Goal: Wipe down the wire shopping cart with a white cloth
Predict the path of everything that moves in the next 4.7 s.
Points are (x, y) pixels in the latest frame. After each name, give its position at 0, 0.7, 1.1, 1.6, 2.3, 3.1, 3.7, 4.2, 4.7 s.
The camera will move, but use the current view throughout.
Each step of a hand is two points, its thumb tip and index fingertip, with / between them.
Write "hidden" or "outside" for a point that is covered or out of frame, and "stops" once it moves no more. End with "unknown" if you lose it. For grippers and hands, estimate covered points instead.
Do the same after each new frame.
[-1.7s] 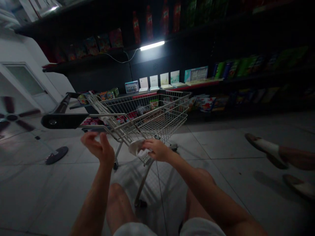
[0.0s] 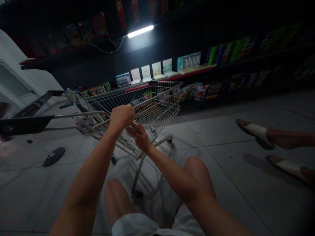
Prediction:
wire shopping cart: (133, 115) (128, 119) (127, 123) (127, 120) (126, 122) (123, 120) (114, 125) (110, 129) (110, 128)
white cloth: (131, 127) (127, 131) (144, 153) (138, 119) (144, 132) (148, 115) (135, 114) (169, 105) (178, 106)
left hand: (135, 108)/(129, 112) (120, 116)/(116, 119) (119, 118)/(115, 121) (117, 118)/(113, 121) (122, 114)/(113, 120) (136, 112)/(132, 114) (127, 117)/(125, 119) (124, 121)/(118, 122) (115, 124)/(109, 126)
right hand: (135, 134)/(127, 130) (130, 138)/(124, 136) (147, 154)/(140, 151) (142, 129)/(135, 121) (149, 138)/(142, 133) (150, 124)/(146, 114) (143, 118)/(135, 110) (172, 112)/(166, 103) (181, 113)/(174, 104)

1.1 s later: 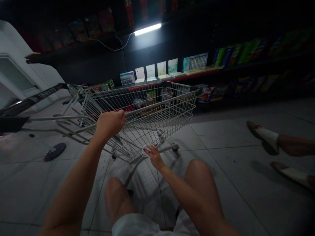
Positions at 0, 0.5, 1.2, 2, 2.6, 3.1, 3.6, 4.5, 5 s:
wire shopping cart: (134, 119) (134, 116) (132, 119) (129, 116) (120, 121) (116, 124) (115, 124) stops
white cloth: (147, 151) (144, 116) (148, 129) (155, 112) (141, 111) (176, 103) (186, 105) (158, 132) (145, 122)
left hand: (125, 114)/(121, 117) (124, 114)/(119, 117) (128, 110)/(119, 116) (143, 108)/(137, 111) (134, 113)/(131, 115) (130, 117)/(124, 118) (120, 120)/(113, 122) (133, 114)/(127, 116) (134, 113)/(129, 115)
right hand: (150, 152)/(143, 149) (148, 126)/(141, 118) (154, 136)/(147, 130) (156, 121)/(152, 111) (149, 115)/(141, 106) (179, 110)/(174, 100) (188, 112)/(182, 102) (163, 140)/(155, 133) (148, 129)/(141, 123)

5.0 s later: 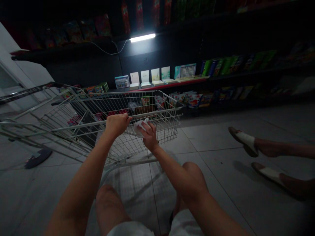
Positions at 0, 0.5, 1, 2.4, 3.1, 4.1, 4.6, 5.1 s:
wire shopping cart: (111, 126) (110, 127) (109, 126) (106, 127) (109, 126) (104, 127) (105, 127) (107, 126)
white cloth: (141, 127) (145, 155) (134, 139) (145, 140) (157, 137) (160, 137) (161, 141) (168, 130)
left hand: (131, 117)/(125, 119) (131, 118)/(126, 119) (132, 117)/(127, 119) (131, 117)/(126, 121) (129, 118)/(123, 122) (138, 118)/(133, 118) (160, 115)/(156, 117) (160, 115)/(156, 116)
right hand: (144, 133)/(137, 127) (147, 157)/(145, 151) (131, 133)/(132, 133) (150, 146)/(143, 139) (163, 144)/(157, 135) (165, 142)/(160, 133) (167, 147)/(161, 138) (168, 136)/(170, 126)

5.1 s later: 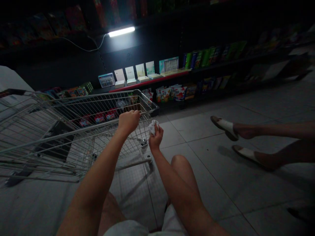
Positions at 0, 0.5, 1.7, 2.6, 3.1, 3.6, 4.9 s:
wire shopping cart: (85, 132) (82, 136) (76, 141) (76, 141) (73, 143) (73, 144) (71, 145)
white cloth: (153, 127) (147, 146) hidden (143, 140) (136, 140) (138, 142) (147, 119)
left hand: (140, 115)/(138, 116) (137, 116)/(133, 118) (132, 123)/(130, 125) (132, 123)/(129, 125) (130, 125)/(128, 127) (131, 126)/(128, 127) (127, 138)/(121, 143)
right hand: (153, 134)/(155, 123) (154, 150)/(145, 142) unknown

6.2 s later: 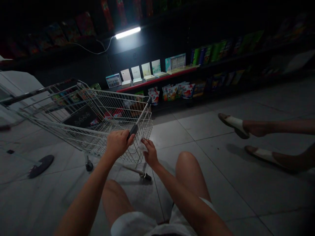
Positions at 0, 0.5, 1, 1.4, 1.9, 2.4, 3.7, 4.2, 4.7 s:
white cloth: (143, 146) (133, 145) (145, 134) (134, 154) (148, 135) (141, 156) hidden (145, 157) (140, 130)
left hand: (133, 134)/(127, 138) (129, 134)/(123, 138) (129, 134)/(124, 139) (129, 133)/(123, 138) (129, 134)/(124, 139) (128, 135)/(123, 139) (129, 133)/(125, 139) (133, 122)/(129, 129) (133, 127)/(131, 129)
right hand: (144, 147)/(141, 138) (133, 150)/(133, 139) (147, 138)/(141, 133) (137, 158)/(134, 147) (149, 141)/(149, 131) (144, 165)/(139, 152) unknown

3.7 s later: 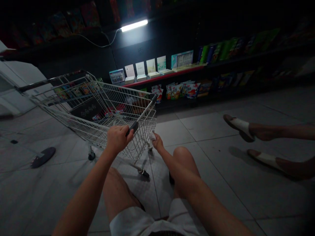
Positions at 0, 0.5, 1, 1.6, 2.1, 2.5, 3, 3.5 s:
wire shopping cart: (104, 117) (105, 115) (105, 114) (104, 117) (107, 118) (109, 118) (108, 118) (111, 116)
white cloth: hidden (146, 155) (142, 128) (156, 117) (131, 131) (152, 113) (151, 121) (141, 143)
left hand: (132, 130)/(127, 135) (136, 119)/(132, 126) (136, 124)/(134, 126) (133, 131)/(129, 133) (123, 137)/(120, 139) (115, 140)/(110, 144) (110, 136)/(105, 141) (141, 119)/(137, 121)

